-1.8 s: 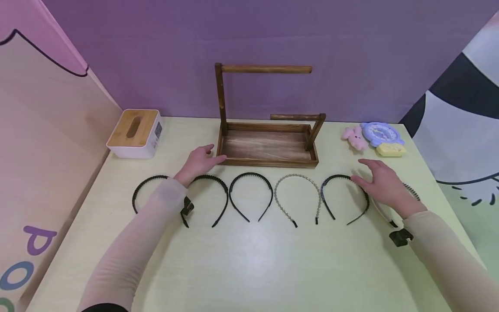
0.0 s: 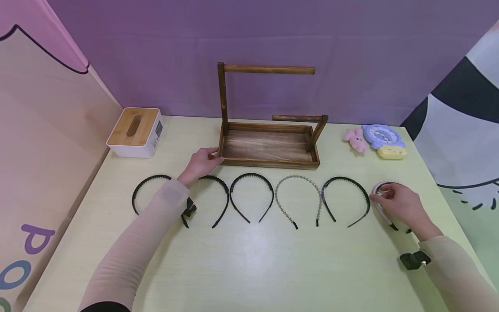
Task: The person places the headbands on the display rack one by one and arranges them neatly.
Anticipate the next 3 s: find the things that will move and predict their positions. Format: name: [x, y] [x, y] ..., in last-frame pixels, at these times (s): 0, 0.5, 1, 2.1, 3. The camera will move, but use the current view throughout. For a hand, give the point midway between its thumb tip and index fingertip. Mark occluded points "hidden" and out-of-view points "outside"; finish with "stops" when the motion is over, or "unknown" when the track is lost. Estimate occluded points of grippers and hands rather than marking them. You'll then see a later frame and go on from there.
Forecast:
pink toothed headband: [393, 198] [396, 198] [398, 189] [373, 123] [347, 101]
right hand: [379, 192] [380, 193] [385, 186] [370, 138] [351, 111]

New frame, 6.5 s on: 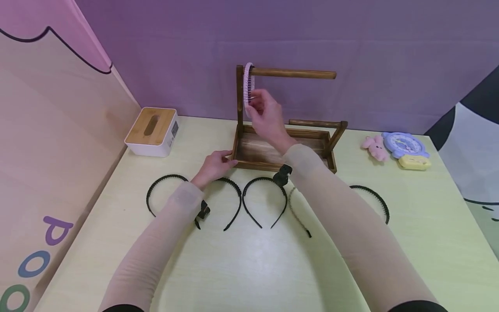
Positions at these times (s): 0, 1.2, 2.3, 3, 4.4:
right hand: [256, 103] [254, 104] [265, 107] [302, 150] [348, 193]

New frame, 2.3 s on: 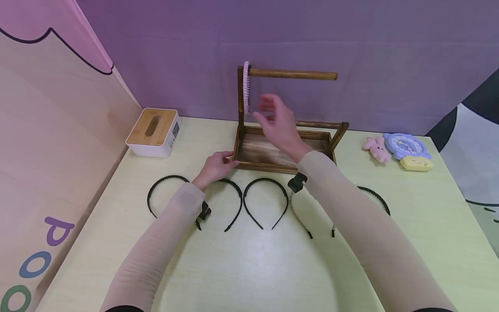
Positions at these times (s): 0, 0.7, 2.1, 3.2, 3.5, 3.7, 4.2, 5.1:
blue glitter headband: [374, 199] [374, 199] [374, 199] [365, 209] [368, 208] [369, 208] [373, 201] [385, 157]
right hand: [266, 108] [303, 151] [349, 194] [349, 196] [349, 198] [349, 199] [354, 199] [381, 162]

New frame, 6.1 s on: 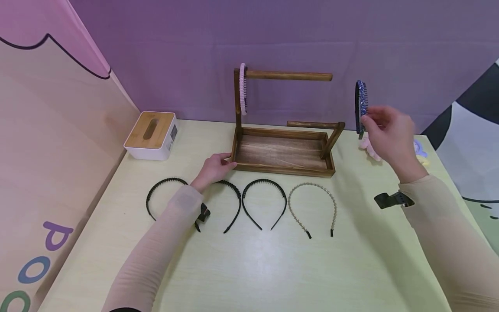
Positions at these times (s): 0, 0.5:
blue glitter headband: [362, 107] [352, 88]
right hand: [369, 115] [360, 99]

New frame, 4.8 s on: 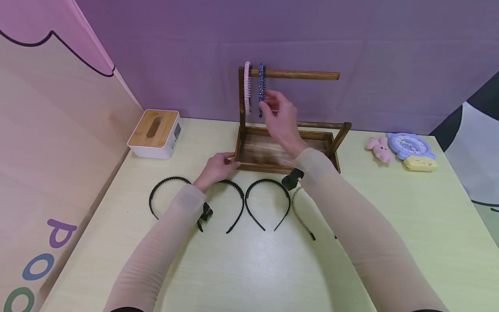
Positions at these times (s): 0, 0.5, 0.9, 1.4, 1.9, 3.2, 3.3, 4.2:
thin gold beaded headband: [303, 211] [303, 211] [303, 211] [303, 211] [303, 211] [325, 210] [325, 211] [338, 200]
right hand: [271, 100] [283, 105] [296, 132] [302, 170] [303, 200] [304, 210] [305, 210] [324, 197]

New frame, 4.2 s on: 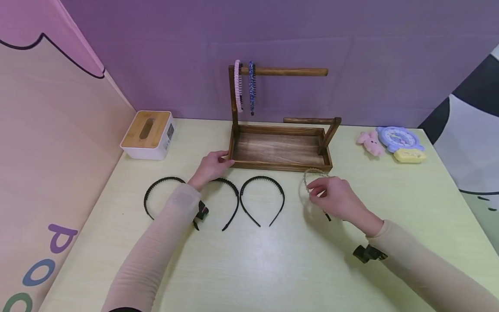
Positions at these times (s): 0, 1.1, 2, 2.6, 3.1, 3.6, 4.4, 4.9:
thin gold beaded headband: [320, 188] [344, 128] [346, 79] [331, 78] [305, 84] [281, 83] [266, 92] [265, 92]
right hand: [317, 191] [362, 139] [358, 96] [337, 95] [313, 99] [290, 100] [276, 111] [275, 114]

